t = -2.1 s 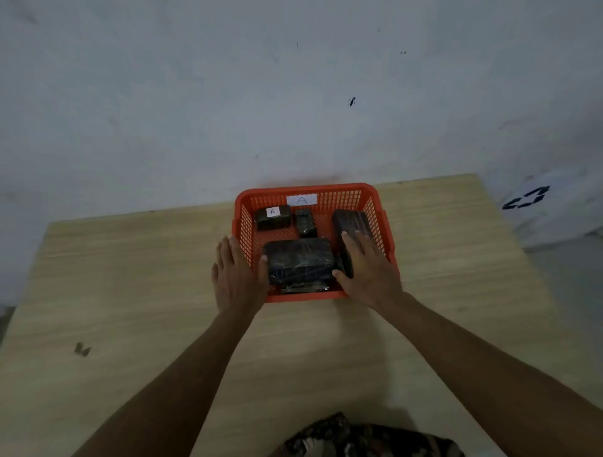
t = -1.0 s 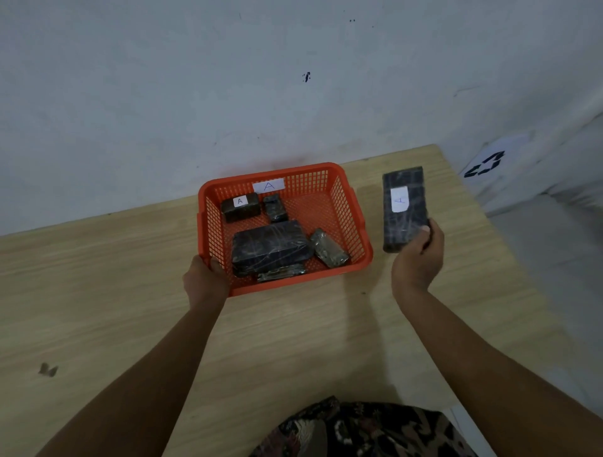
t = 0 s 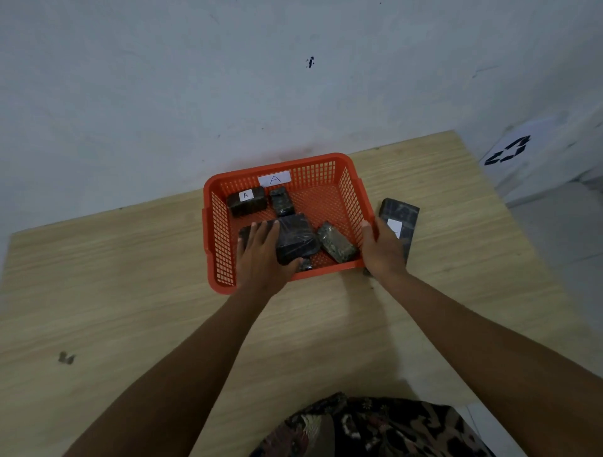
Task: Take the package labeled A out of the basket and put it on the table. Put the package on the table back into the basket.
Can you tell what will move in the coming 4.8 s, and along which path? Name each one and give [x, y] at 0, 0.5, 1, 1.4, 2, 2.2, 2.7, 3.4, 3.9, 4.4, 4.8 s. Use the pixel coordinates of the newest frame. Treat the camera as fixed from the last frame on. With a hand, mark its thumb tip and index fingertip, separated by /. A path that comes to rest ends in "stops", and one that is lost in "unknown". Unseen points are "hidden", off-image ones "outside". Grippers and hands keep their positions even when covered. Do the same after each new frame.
large wide black package labeled A: [283, 238] [275, 217] [254, 339] [277, 325] stops
small camouflage package labeled A: [303, 265] [303, 265] [303, 265] [303, 265] [303, 265] [281, 262] [297, 247] [344, 314] [349, 316] stops
small olive package labeled A: [336, 241] [336, 241] [336, 241] [336, 241] [336, 241] [336, 241] [336, 241] [336, 241] [327, 241] [321, 237] [281, 237]
left hand: [300, 259]/[275, 221] [286, 227]/[267, 210] [218, 359]/[239, 348] [254, 349]/[261, 345] [224, 256]/[210, 256] [215, 253]/[218, 260] [212, 254]/[221, 266] [213, 255]/[216, 264] [212, 255]/[216, 263] [212, 254]/[220, 265] [212, 253]/[221, 266]
right hand: [366, 220]/[363, 217] [371, 223]/[364, 234] [372, 223]/[367, 231] [373, 225]/[369, 232] [285, 248]/[283, 221] [283, 261]/[286, 257] [298, 256]/[300, 236] [356, 332]/[355, 319] [315, 248]/[320, 240] [314, 242]/[318, 228] [286, 234]/[287, 218]

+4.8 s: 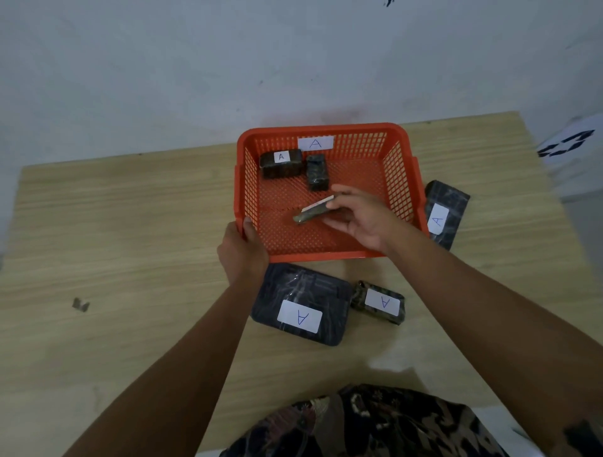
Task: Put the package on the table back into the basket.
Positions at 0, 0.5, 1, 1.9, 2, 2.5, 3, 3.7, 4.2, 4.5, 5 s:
small olive package labeled A: [316, 209] [305, 209] [285, 190] [281, 193] stops
small dark block package labeled A: [318, 172] [318, 172] [318, 172] [317, 172] [319, 172] [331, 175] [329, 164] [323, 161] stops
left hand: [243, 218]/[250, 232] [244, 218]/[250, 232] [250, 181]/[244, 187] [242, 169]/[248, 191] [243, 169]/[249, 191] [243, 169]/[250, 190] [243, 169]/[250, 190] [254, 173]/[239, 159] [338, 270]/[321, 249] [317, 259]/[301, 260] [319, 258]/[302, 259]
right hand: [326, 207]/[327, 189] [311, 208]/[318, 202] [289, 196]/[289, 173] [310, 177]/[316, 162] [311, 185]/[320, 163] [342, 166]/[328, 170] [327, 160]/[333, 154] [336, 160]/[339, 161] [385, 251]/[384, 252] [367, 309]/[359, 273] [374, 313]/[365, 287]

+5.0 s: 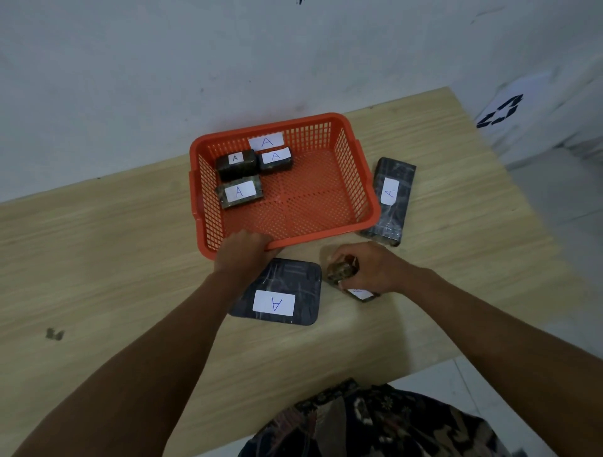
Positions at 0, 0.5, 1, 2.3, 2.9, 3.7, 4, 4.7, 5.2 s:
large wide black package labeled A: [278, 291] [278, 291] [278, 291] [275, 290] [245, 314] [248, 209] [252, 214] [262, 222] [257, 221]
small camouflage package labeled A: [351, 279] [320, 188] [288, 178] stops
left hand: [282, 244]/[267, 249] [283, 244]/[268, 248] [283, 243]/[269, 246] [264, 299]/[262, 320] [211, 308]/[204, 300] [242, 173]/[250, 177] [259, 186]/[264, 176] [271, 199]/[268, 190] [320, 238]/[311, 217]
right hand: [341, 286]/[330, 264] [326, 181]/[334, 163] [296, 176]/[301, 170] [303, 244]/[303, 236] [304, 243]/[303, 235] [305, 242]/[304, 234] [304, 241]/[307, 235] [303, 240]/[317, 235] [373, 207]/[376, 201]

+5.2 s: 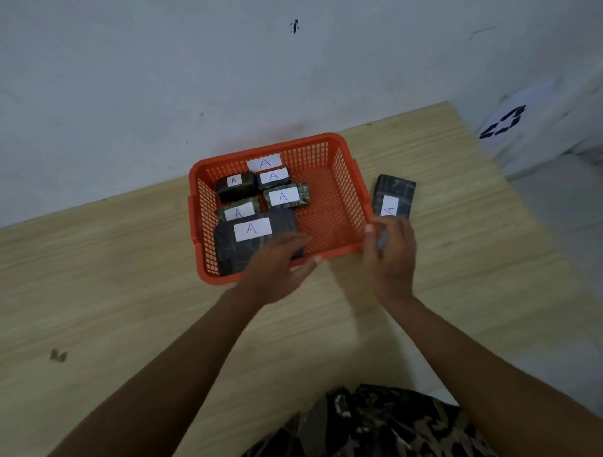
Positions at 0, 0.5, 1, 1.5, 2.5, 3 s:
long narrow black package labeled A: [392, 212] [390, 212] [383, 207] [351, 168] [326, 190] [323, 195]
left hand: [317, 259]/[309, 237] [311, 261]/[305, 261] [310, 263]/[302, 261] [313, 262]/[302, 263] [287, 269]/[282, 266] [287, 269]/[279, 266]
right hand: [370, 227]/[373, 222] [373, 235]/[394, 235] [375, 228]/[403, 210] [366, 186]/[380, 166] [313, 232]/[337, 189] [312, 238]/[323, 190]

